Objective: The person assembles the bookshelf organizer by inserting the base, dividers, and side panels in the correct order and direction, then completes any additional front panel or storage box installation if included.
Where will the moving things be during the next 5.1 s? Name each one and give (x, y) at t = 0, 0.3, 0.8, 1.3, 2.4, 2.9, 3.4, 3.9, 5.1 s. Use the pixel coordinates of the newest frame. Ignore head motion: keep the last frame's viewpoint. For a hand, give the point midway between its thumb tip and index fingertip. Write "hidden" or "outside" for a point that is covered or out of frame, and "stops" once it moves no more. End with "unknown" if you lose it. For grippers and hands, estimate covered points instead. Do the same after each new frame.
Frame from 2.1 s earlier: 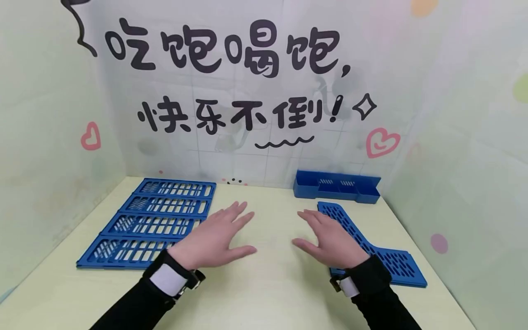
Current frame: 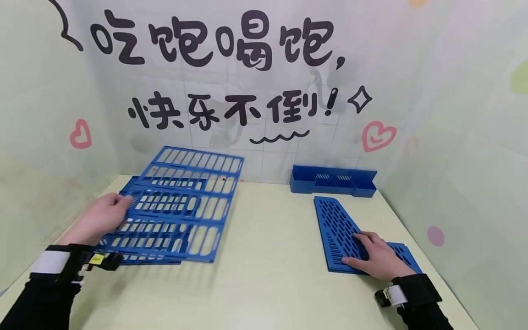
blue slotted rectangular base panel: (179, 199) (233, 228) (245, 248) (250, 244) stops
blue L-shaped perforated divider: (346, 237) (346, 237) (346, 237) (346, 238) (357, 221) (333, 182) (316, 175) stops
left hand: (132, 205) (180, 222) (193, 255) (235, 267) (224, 254) (226, 260) stops
right hand: (341, 247) (341, 247) (341, 247) (350, 246) (358, 242) (340, 200) (323, 188) stops

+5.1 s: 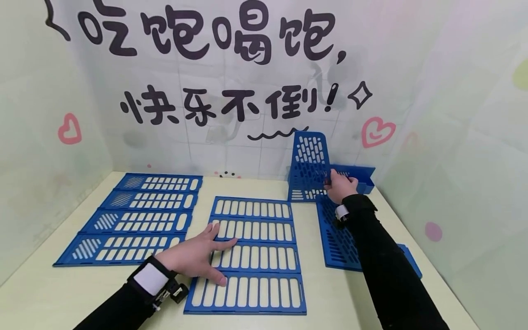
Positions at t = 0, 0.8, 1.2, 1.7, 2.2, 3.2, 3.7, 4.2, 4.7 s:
blue L-shaped perforated divider: (312, 173) (310, 173) (311, 173) (309, 174) (301, 171) (300, 175) stops
left hand: (226, 258) (224, 231) (211, 224) (209, 224) (211, 225) (212, 221) (210, 225) (207, 226) (205, 224)
right hand: (318, 183) (316, 187) (316, 188) (315, 188) (308, 184) (304, 186) (303, 187) (302, 191) (300, 190)

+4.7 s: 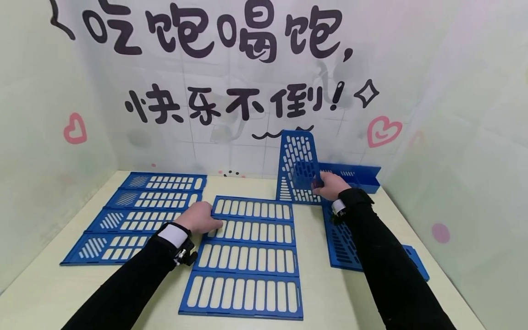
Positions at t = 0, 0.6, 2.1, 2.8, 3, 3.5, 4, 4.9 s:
left hand: (210, 224) (211, 226) (210, 224) (209, 220) (209, 222) (254, 225) stops

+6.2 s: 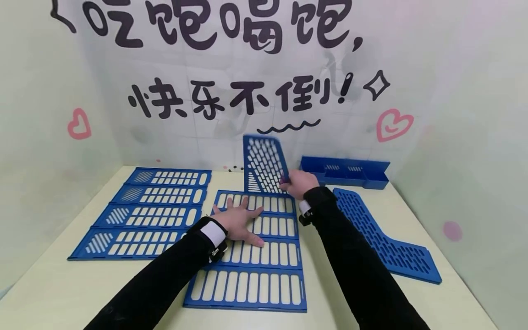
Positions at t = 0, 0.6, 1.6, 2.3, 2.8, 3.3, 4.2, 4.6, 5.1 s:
blue L-shaped perforated divider: hidden (269, 166) (242, 169) (246, 164) stops

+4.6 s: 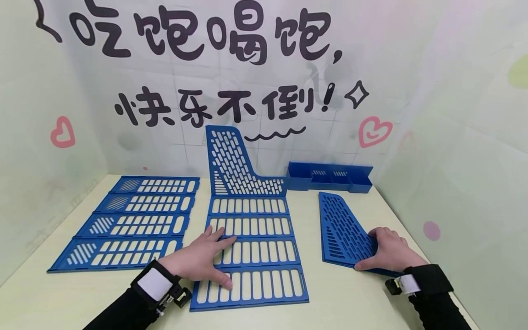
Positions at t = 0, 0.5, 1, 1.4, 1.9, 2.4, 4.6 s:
blue L-shaped perforated divider: (348, 233) (349, 229) (343, 203) (313, 186) (311, 186) (297, 188) hidden
right hand: (356, 248) (358, 244) (345, 221) (323, 204) (320, 199) (305, 202) unknown

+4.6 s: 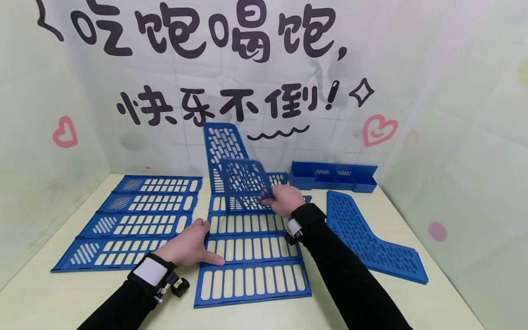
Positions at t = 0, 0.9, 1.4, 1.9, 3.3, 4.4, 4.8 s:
blue L-shaped perforated divider: hidden (244, 187) (239, 191) (235, 193) (239, 187) stops
blue L-shaped perforated divider: (358, 234) (358, 234) (358, 234) (358, 234) (353, 233) (332, 202) (330, 208)
left hand: (211, 241) (209, 235) (206, 235) (204, 231) (205, 236) stops

